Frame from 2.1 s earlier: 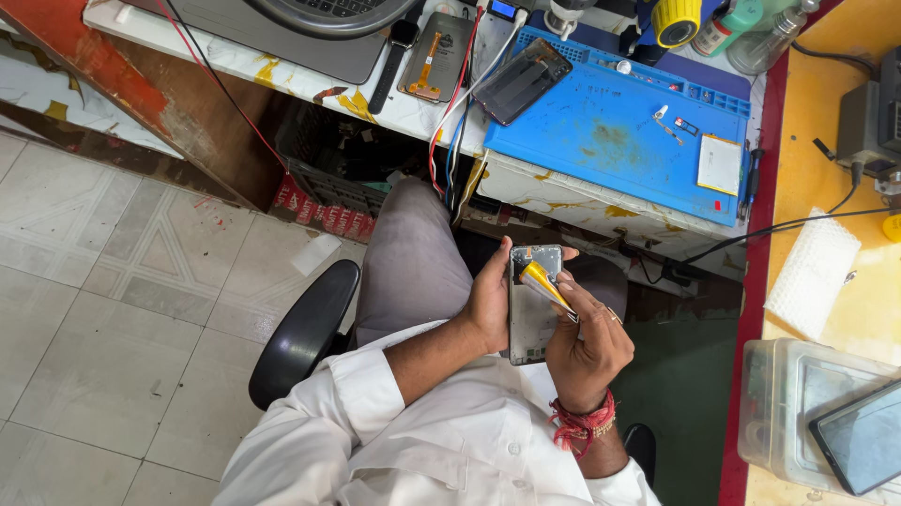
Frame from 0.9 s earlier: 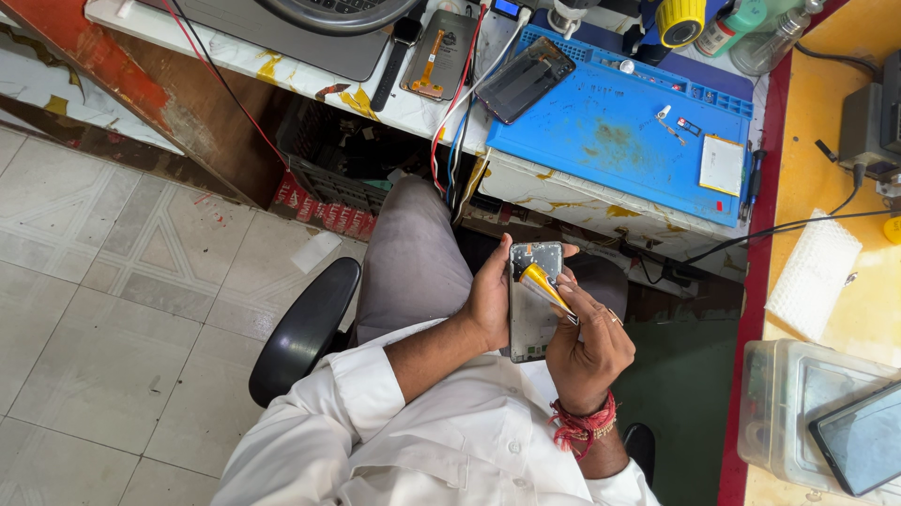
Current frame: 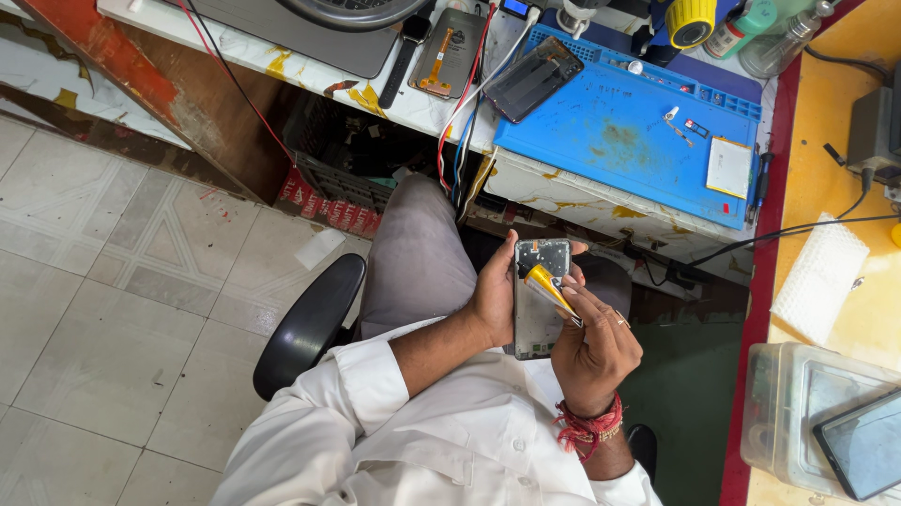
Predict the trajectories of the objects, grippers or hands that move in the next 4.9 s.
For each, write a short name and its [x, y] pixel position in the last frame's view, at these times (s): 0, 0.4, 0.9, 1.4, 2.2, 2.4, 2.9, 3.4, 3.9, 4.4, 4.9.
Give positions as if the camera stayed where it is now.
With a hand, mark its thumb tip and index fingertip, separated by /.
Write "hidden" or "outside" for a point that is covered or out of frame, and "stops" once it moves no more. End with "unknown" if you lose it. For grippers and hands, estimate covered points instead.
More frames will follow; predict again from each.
yellow glue tube: [550, 291] [549, 294] [544, 296] [543, 300] [540, 301] stops
right hand: [568, 296]/[568, 291] [568, 298]/[566, 295] [567, 303]/[564, 298] [565, 305]/[561, 302] [565, 306]/[559, 303] [563, 307]/[561, 303] [566, 309]/[559, 305] [569, 309]/[560, 305] [566, 311]/[557, 306] [566, 314]/[555, 307] [570, 320]/[556, 308]

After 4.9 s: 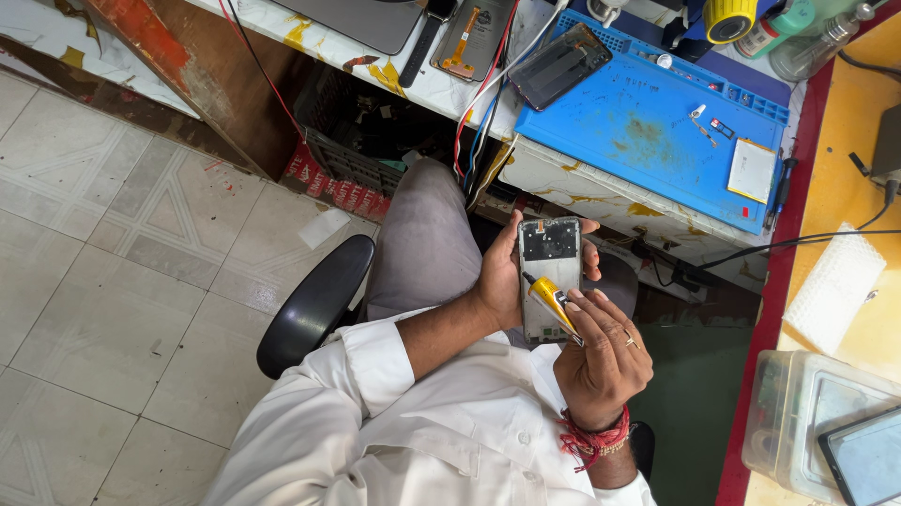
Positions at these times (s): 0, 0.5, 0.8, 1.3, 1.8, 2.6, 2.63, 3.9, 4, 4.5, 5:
opened smartphone frame: [550, 280] [551, 278] [551, 277] [548, 275] [547, 274] [545, 271] [545, 271] [543, 265] [543, 265] stops
yellow glue tube: [553, 302] [552, 302] [553, 304] [551, 306] [550, 309] [548, 312] [548, 311] [546, 315] stops
left hand: [513, 206]/[593, 227] [513, 204]/[593, 223] [513, 203]/[593, 222] [510, 201]/[591, 219] [508, 200]/[589, 216] [505, 198]/[586, 213] [505, 198]/[586, 213] [501, 193]/[584, 208] [501, 193]/[584, 208] [498, 192]/[580, 205] [496, 190]/[579, 200]
right hand: [586, 317]/[573, 305] [586, 316]/[572, 305] [588, 316]/[571, 307] [582, 314]/[570, 310] [580, 316]/[569, 313] [577, 319]/[567, 314] stops

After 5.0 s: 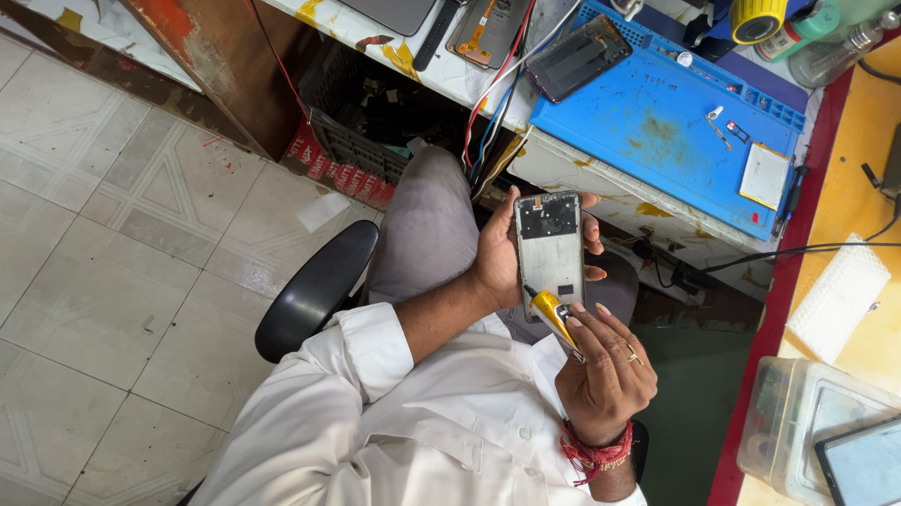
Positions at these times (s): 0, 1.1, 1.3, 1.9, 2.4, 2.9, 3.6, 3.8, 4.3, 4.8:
opened smartphone frame: [550, 256] [548, 247] [548, 245] [548, 242] [546, 238] [545, 234] [542, 229] stops
left hand: [509, 184]/[593, 197] [506, 178]/[591, 189] [505, 176]/[591, 188] [504, 172]/[590, 184] [503, 169]/[588, 179] [502, 165]/[586, 174] [500, 163]/[583, 169] [500, 162]/[582, 168] stops

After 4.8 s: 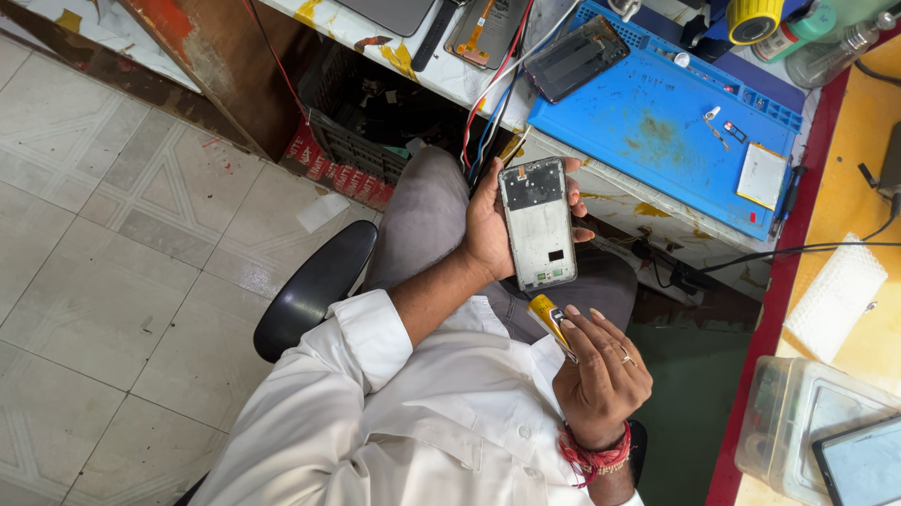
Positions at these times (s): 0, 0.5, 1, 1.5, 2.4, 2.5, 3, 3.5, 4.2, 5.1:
yellow glue tube: [550, 319] [551, 321] [553, 320] [554, 318] [560, 317] [561, 317] [568, 315] [572, 314] [578, 312] [583, 310]
right hand: [588, 334]/[569, 320] [583, 330]/[570, 320] [586, 330]/[571, 318] [583, 327]/[571, 318] [585, 323]/[576, 317] [587, 323]/[578, 317] [592, 321]/[584, 315] [597, 321]/[590, 315] [601, 317]/[595, 313] [607, 316]/[600, 313]

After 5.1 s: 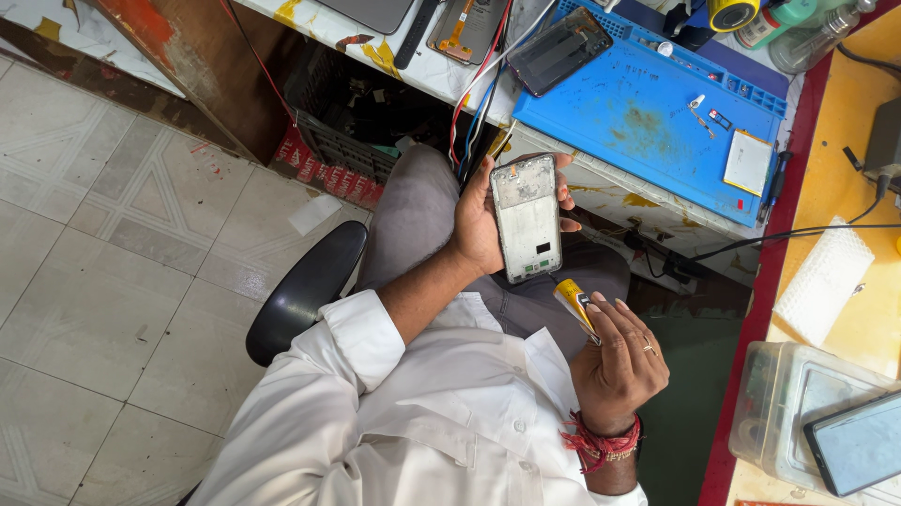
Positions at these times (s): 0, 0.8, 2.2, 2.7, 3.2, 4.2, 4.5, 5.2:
opened smartphone frame: [527, 218] [526, 217] [531, 223] [544, 255] [548, 268] stops
yellow glue tube: [576, 304] [581, 303] [603, 299] [614, 257] [600, 250] stops
left hand: [482, 155]/[566, 157] [481, 154]/[564, 157] [487, 161]/[564, 163] [507, 190]/[575, 197] [516, 204]/[579, 214] [519, 208]/[575, 217] stops
right hand: [599, 309]/[593, 306] [604, 309]/[598, 303] [622, 306]/[624, 304] [624, 265]/[639, 254] [612, 262]/[622, 247] stops

